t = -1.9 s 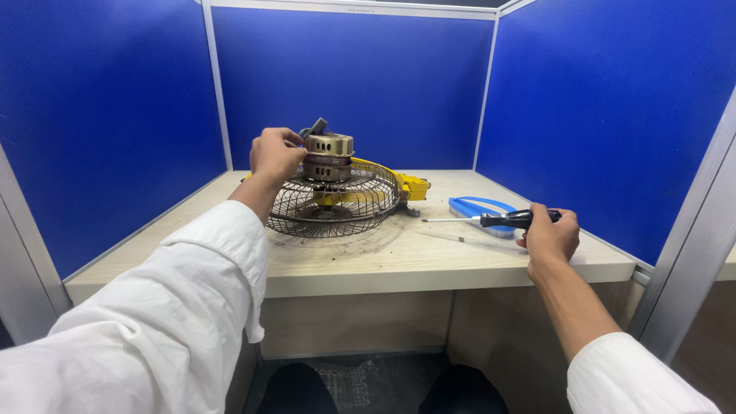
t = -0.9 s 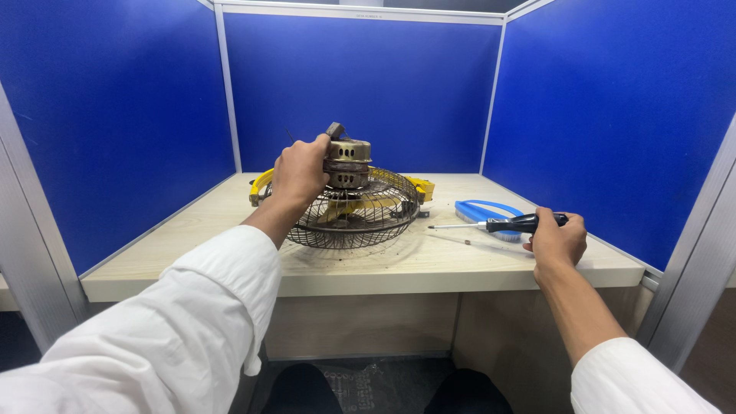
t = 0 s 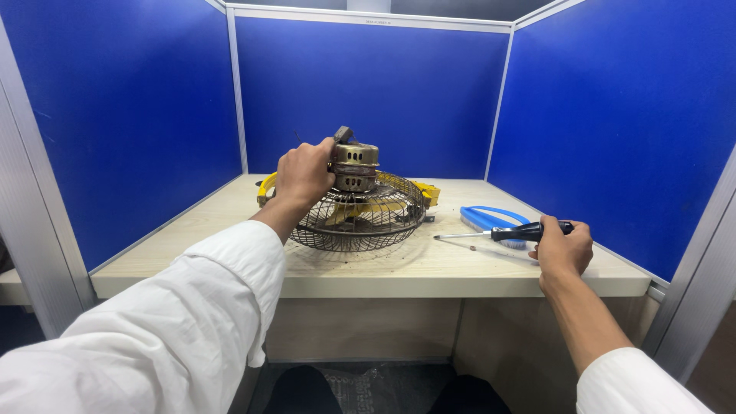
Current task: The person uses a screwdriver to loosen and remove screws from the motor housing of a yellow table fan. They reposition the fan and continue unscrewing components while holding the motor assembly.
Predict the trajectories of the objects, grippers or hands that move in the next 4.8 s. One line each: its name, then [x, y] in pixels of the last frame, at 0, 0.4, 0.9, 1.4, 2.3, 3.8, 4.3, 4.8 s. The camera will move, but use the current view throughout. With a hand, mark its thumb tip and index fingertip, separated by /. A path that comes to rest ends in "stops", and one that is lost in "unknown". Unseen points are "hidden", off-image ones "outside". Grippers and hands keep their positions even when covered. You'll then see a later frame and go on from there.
black-handled screwdriver: [514, 232] [514, 233] [515, 234] [513, 233] [514, 233] [514, 230] [511, 216] [522, 218]
left hand: [327, 170]/[329, 155] [325, 165]/[328, 150] [329, 177]/[322, 162] [336, 161]/[319, 166] [334, 157]/[328, 154] [339, 154]/[327, 160] [337, 156]/[324, 161] [339, 158]/[320, 153]
right hand: [544, 216]/[555, 225] [544, 217]/[554, 226] [545, 218]/[555, 227] [544, 216]/[555, 226] [544, 217]/[555, 225] [544, 214]/[553, 223] [542, 203]/[552, 211] [561, 207]/[578, 218]

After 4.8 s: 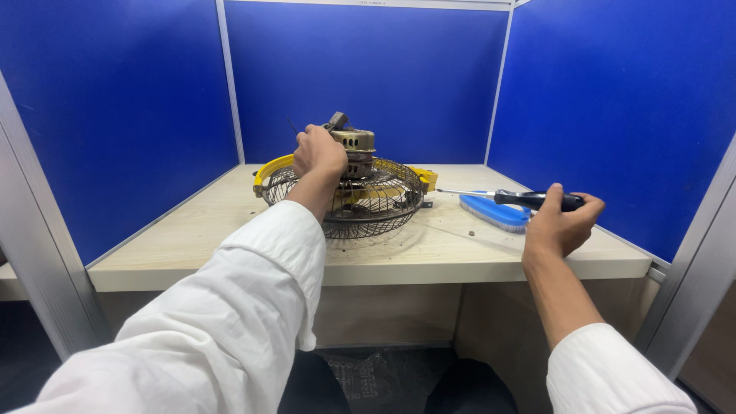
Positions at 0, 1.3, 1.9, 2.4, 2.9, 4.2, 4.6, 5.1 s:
black-handled screwdriver: [519, 199] [518, 206] [520, 207] [519, 207] [519, 207] [469, 227] stops
small metal screw: hidden hidden hidden hidden [489, 233] hidden hidden [474, 210]
small metal nut: [470, 233] [470, 233] [470, 233] [470, 233] hidden hidden hidden [467, 210]
left hand: [334, 141]/[315, 136] [455, 193]/[451, 192] [472, 216]/[470, 216] [471, 234]/[472, 230] [476, 236]/[470, 227] [459, 222]/[457, 219] [463, 218]/[460, 213] [467, 212]/[463, 209]
right hand: [557, 186]/[575, 197] [554, 195]/[571, 206] [555, 192]/[570, 204] [553, 192]/[568, 204] [552, 192]/[568, 205] [487, 207]/[487, 214] [500, 232]/[500, 229] [480, 216]/[485, 213]

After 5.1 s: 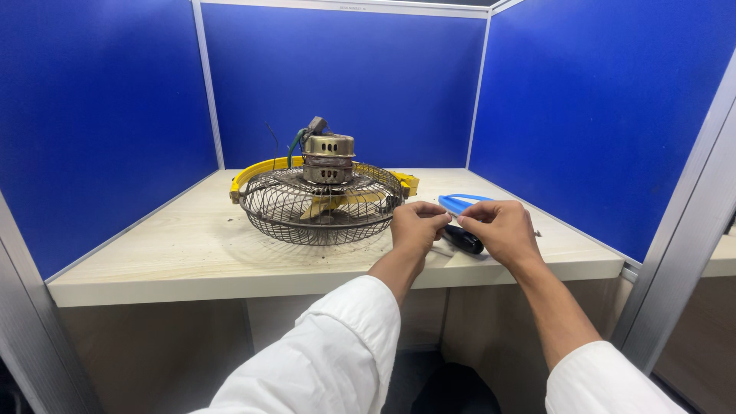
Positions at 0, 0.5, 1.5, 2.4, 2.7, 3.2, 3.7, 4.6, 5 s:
left hand: [449, 217]/[445, 213] [441, 218]/[438, 215] [443, 215]/[439, 204] [438, 199]/[437, 199] [445, 212]/[438, 200] [447, 204]/[443, 215] [447, 210]/[442, 209] [447, 212]/[445, 215] [448, 208]/[447, 224]
right hand: [462, 220]/[466, 218] [453, 223]/[457, 221] [457, 198]/[456, 223] [453, 196]/[452, 218] [455, 200]/[453, 220] [454, 203]/[454, 223] stops

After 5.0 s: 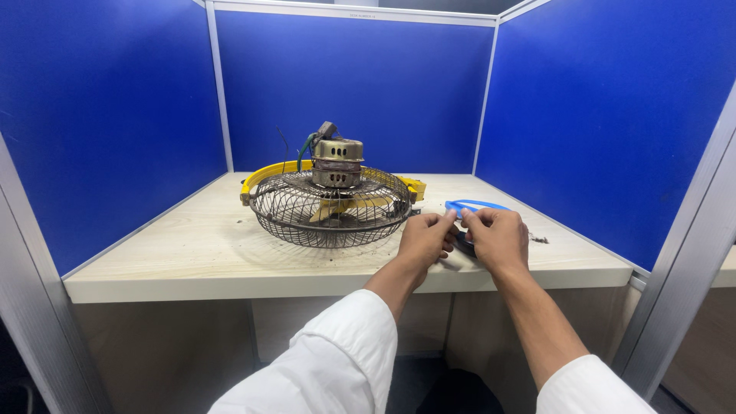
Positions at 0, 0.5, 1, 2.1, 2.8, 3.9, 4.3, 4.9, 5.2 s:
yellow table fan with wire cage: [333, 194] [333, 194] [333, 194] [323, 195] [323, 192] [366, 150] [354, 155] stops
black-handled screwdriver: [459, 238] [459, 238] [459, 238] [479, 212] [463, 211] [444, 175] [451, 173] [459, 181] [459, 176]
small metal screw: hidden [462, 222] hidden [486, 248] stops
left hand: [457, 214]/[455, 230] [458, 226]/[453, 217] [441, 196]/[441, 196] [295, 167]/[253, 142] [298, 185]/[256, 216] [351, 219]/[280, 160] [343, 205]/[292, 179] stops
right hand: [464, 213]/[466, 227] [467, 214]/[467, 228] [480, 232]/[491, 236] [499, 184]/[507, 202] [489, 181]/[496, 203] [469, 137]/[479, 152] [478, 137]/[491, 151] [492, 152]/[502, 165] [494, 148]/[502, 160]

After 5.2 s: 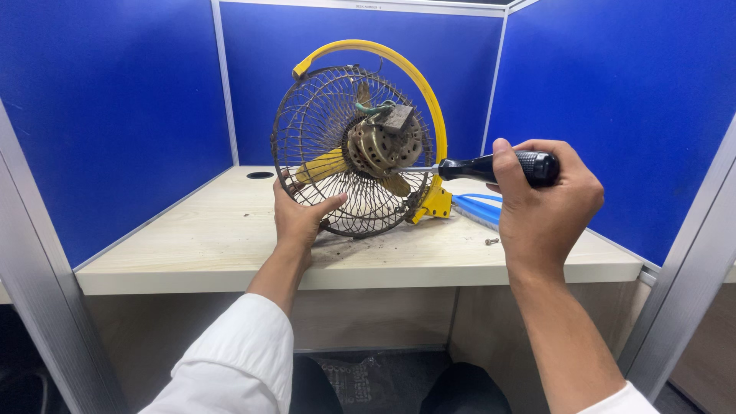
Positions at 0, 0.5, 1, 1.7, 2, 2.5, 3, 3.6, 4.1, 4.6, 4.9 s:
black-handled screwdriver: [466, 169] [464, 181] [466, 185] [466, 182] [455, 175] [466, 156] [458, 161] [460, 173] [464, 164] [468, 173] [464, 157]
right hand: [501, 141]/[508, 154] [495, 161]/[505, 174] [503, 166]/[509, 179] [500, 160]/[509, 173] [476, 163]/[495, 165] [494, 118]/[518, 152] [484, 139]/[486, 153] [472, 188]/[479, 163] [476, 152]/[500, 125] [508, 145]/[521, 149] [501, 129]/[516, 135]

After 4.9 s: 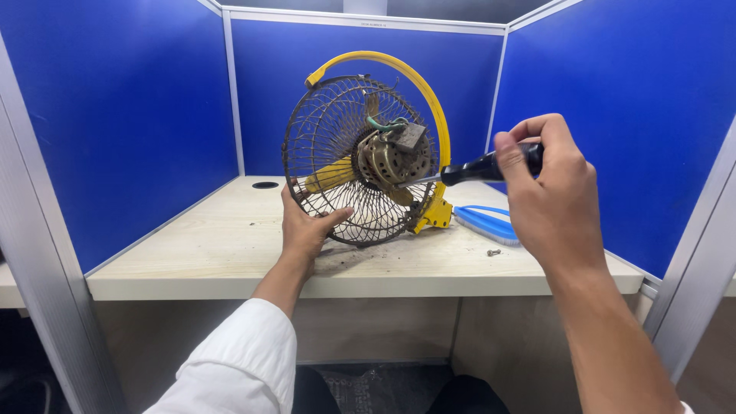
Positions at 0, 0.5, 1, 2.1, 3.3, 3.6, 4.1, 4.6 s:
yellow table fan with wire cage: [367, 156] [362, 161] [366, 160] [364, 159] [360, 172] [359, 187] [362, 182] [359, 179]
black-handled screwdriver: [467, 171] [461, 181] [467, 176] [464, 177] [459, 169] [442, 155] [470, 169] [467, 132]
left hand: [353, 212]/[307, 180] [351, 210]/[300, 183] [354, 211]/[305, 182] [352, 210]/[299, 183] [326, 191]/[291, 191] [319, 192]/[305, 211] [326, 194]/[300, 198] [329, 198]/[302, 198]
right hand: [503, 145]/[517, 151] [489, 183]/[510, 156] [508, 148]/[518, 146] [485, 171]/[508, 145] [483, 141]/[493, 145] [465, 126]/[472, 129] [500, 144]/[513, 142] [503, 82]/[511, 90]

